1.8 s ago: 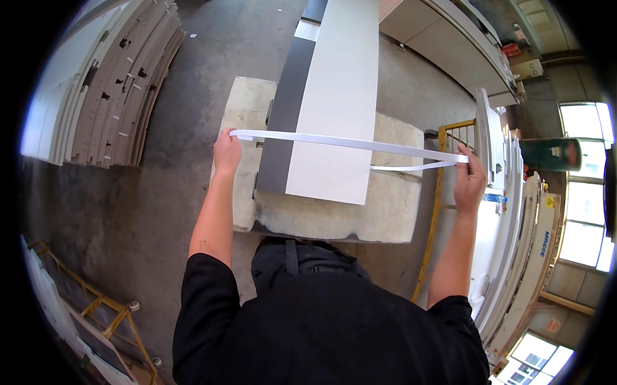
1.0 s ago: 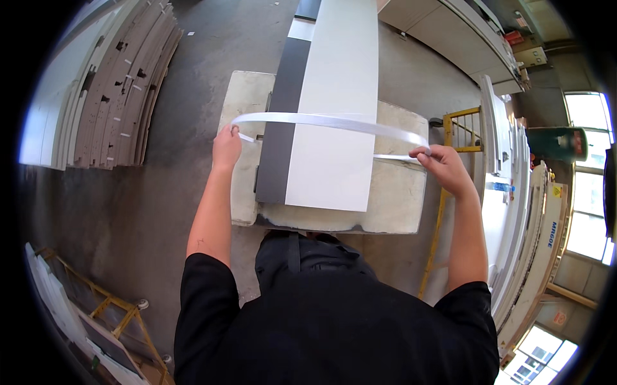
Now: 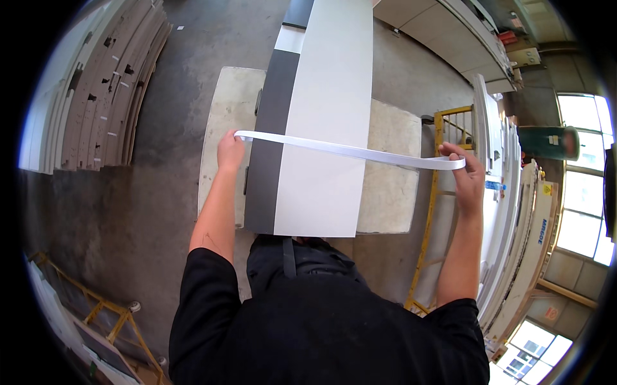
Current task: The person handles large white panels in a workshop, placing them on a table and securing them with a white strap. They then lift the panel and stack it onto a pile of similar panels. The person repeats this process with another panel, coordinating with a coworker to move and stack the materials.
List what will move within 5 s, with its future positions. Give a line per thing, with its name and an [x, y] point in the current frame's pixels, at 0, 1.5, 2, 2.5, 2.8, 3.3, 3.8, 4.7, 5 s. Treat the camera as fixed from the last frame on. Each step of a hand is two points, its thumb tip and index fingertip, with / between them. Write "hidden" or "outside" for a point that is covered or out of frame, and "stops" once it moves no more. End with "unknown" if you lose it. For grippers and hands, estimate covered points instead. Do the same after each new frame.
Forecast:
white plastic strap: [345, 150] [349, 170] [352, 155] [354, 172] [351, 179] [331, 144] [316, 146] stops
bundle of white and dark grey panels: [320, 91] [320, 91] [320, 91] [320, 91] [320, 91] [320, 91] [323, 82] [328, 76] [330, 73]
left hand: [237, 134]/[238, 131] [242, 137]/[242, 130] [244, 137]/[245, 132] [240, 139]/[239, 135] [248, 136]/[249, 134] [257, 168]/[247, 145] [276, 221]/[268, 194] [246, 222]/[239, 218] [263, 232]/[236, 212]
right hand: [452, 154]/[446, 144] [457, 158]/[451, 149] [462, 155]/[454, 147] [457, 161]/[451, 152] [455, 162]/[449, 154] [421, 163]/[420, 157] [374, 172]/[375, 167] [345, 223]/[348, 222] [343, 220]/[347, 219]

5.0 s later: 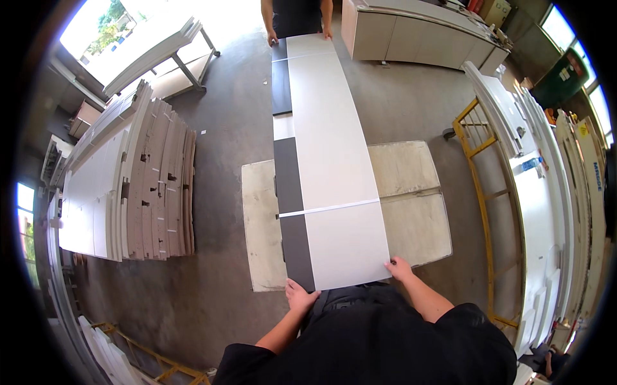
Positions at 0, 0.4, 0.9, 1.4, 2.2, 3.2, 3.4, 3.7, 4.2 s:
bundle of white and dark grey panels: [321, 144] [320, 142] [321, 147] [323, 147] [322, 147] [321, 145] [323, 143] [324, 137] [309, 120]
left hand: [313, 290]/[286, 277] [306, 295]/[289, 282] [311, 294]/[291, 284] [310, 293]/[290, 283] [308, 283]/[295, 273] [292, 263]/[293, 270] [291, 261]/[294, 270] [288, 270]/[302, 271] [284, 285]/[286, 278]
right hand: [384, 264]/[391, 261] [388, 264]/[395, 261] [388, 263]/[394, 261] [387, 264]/[393, 261] [391, 262]/[397, 257] [384, 248]/[381, 254] [387, 247]/[385, 253] [402, 244]/[393, 253] [402, 256]/[394, 256]

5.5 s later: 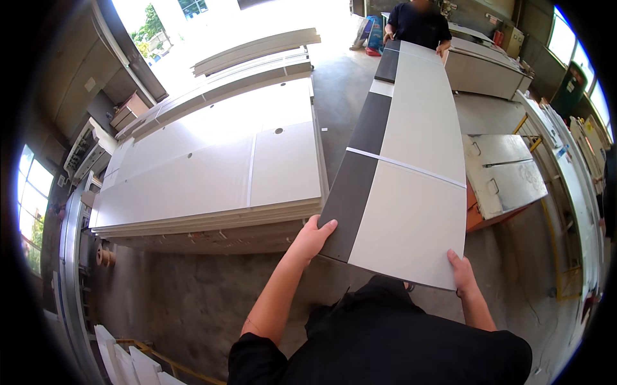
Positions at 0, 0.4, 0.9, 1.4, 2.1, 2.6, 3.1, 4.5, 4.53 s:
white plastic strap: [407, 167] [309, 185] [200, 183] [142, 192] [122, 190] [128, 163] [141, 150] [146, 155] [146, 155]
bundle of white and dark grey panels: [413, 114] [375, 122] [304, 126] [247, 149] [208, 167] [189, 150] [196, 138] [205, 147] [204, 147]
left hand: [334, 221]/[329, 220] [226, 227]/[232, 224] [154, 202]/[163, 207] [121, 194]/[125, 198] [109, 210]/[115, 211] [113, 168]/[118, 171] [121, 157]/[127, 158] [128, 158]/[133, 161] [128, 157]/[132, 161]
right hand: [451, 253]/[441, 254] [333, 289]/[334, 282] [199, 267]/[211, 262] [137, 256]/[148, 255] [113, 235]/[119, 233] [114, 213]/[120, 208] [119, 218]/[125, 211] stops

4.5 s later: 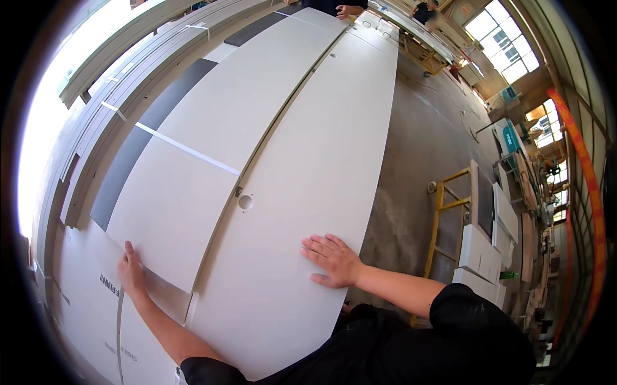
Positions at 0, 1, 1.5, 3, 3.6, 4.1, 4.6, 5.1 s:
white plastic strap: [188, 149] [202, 129] [205, 123] [213, 125] [213, 125] hidden hidden hidden
bundle of white and dark grey panels: [239, 93] [251, 79] [247, 78] [336, 23] stops
left hand: [118, 244]/[126, 251] [139, 216]/[121, 212] [154, 216]/[132, 216] [238, 261]/[207, 262] [389, 124]/[380, 112] unknown
right hand: [314, 275]/[304, 249] [344, 216]/[346, 190] [346, 210]/[346, 187] [351, 228]/[348, 203] [439, 240]/[435, 241] [433, 200]/[430, 204] [438, 174]/[437, 179] [436, 110]/[435, 114]

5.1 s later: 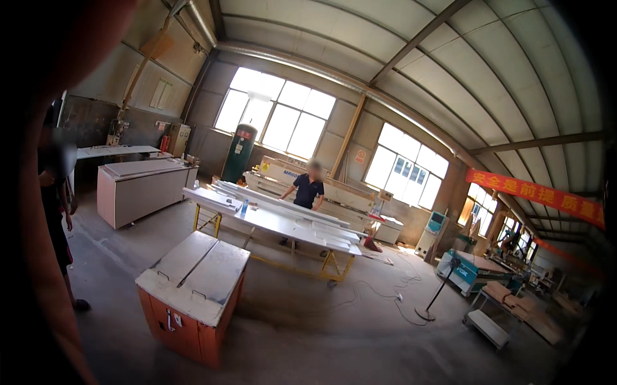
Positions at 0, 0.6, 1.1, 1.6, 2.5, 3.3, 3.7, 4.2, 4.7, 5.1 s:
left hand: [328, 342]/[318, 27] [327, 234]/[320, 212] [285, 319]/[278, 323] [307, 260]/[304, 263] [330, 329]/[330, 335] [292, 384]/outside outside outside [57, 294]/[60, 299] [37, 248]/[39, 254]
right hand: outside outside [368, 325]/[368, 328] [340, 302]/[341, 306] [275, 291]/[274, 293] [240, 343]/[234, 345] [173, 336]/[174, 335] [157, 330]/[161, 332] [86, 275]/[88, 278] [79, 271]/[85, 276]

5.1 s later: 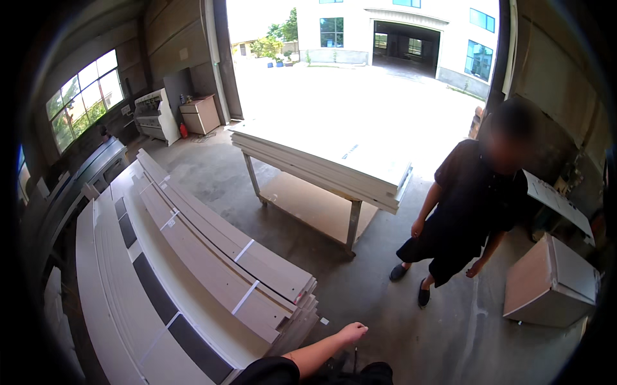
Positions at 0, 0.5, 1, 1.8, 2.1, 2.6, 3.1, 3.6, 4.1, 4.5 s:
left hand: [367, 327]/[366, 331] [376, 255]/[375, 259] [373, 191]/[368, 195] [379, 197]/[364, 202] [385, 198]/[370, 202] [394, 192]/[379, 195] [382, 182]/[368, 182] [374, 184]/[359, 189] [373, 192]/[358, 197] [376, 185]/[366, 190]
right hand: outside [429, 313]/[428, 319] [410, 190]/[407, 191] [395, 162]/[397, 167] [401, 165]/[404, 169] [409, 164]/[412, 169] [398, 157]/[398, 162] [394, 159]/[394, 160] stops

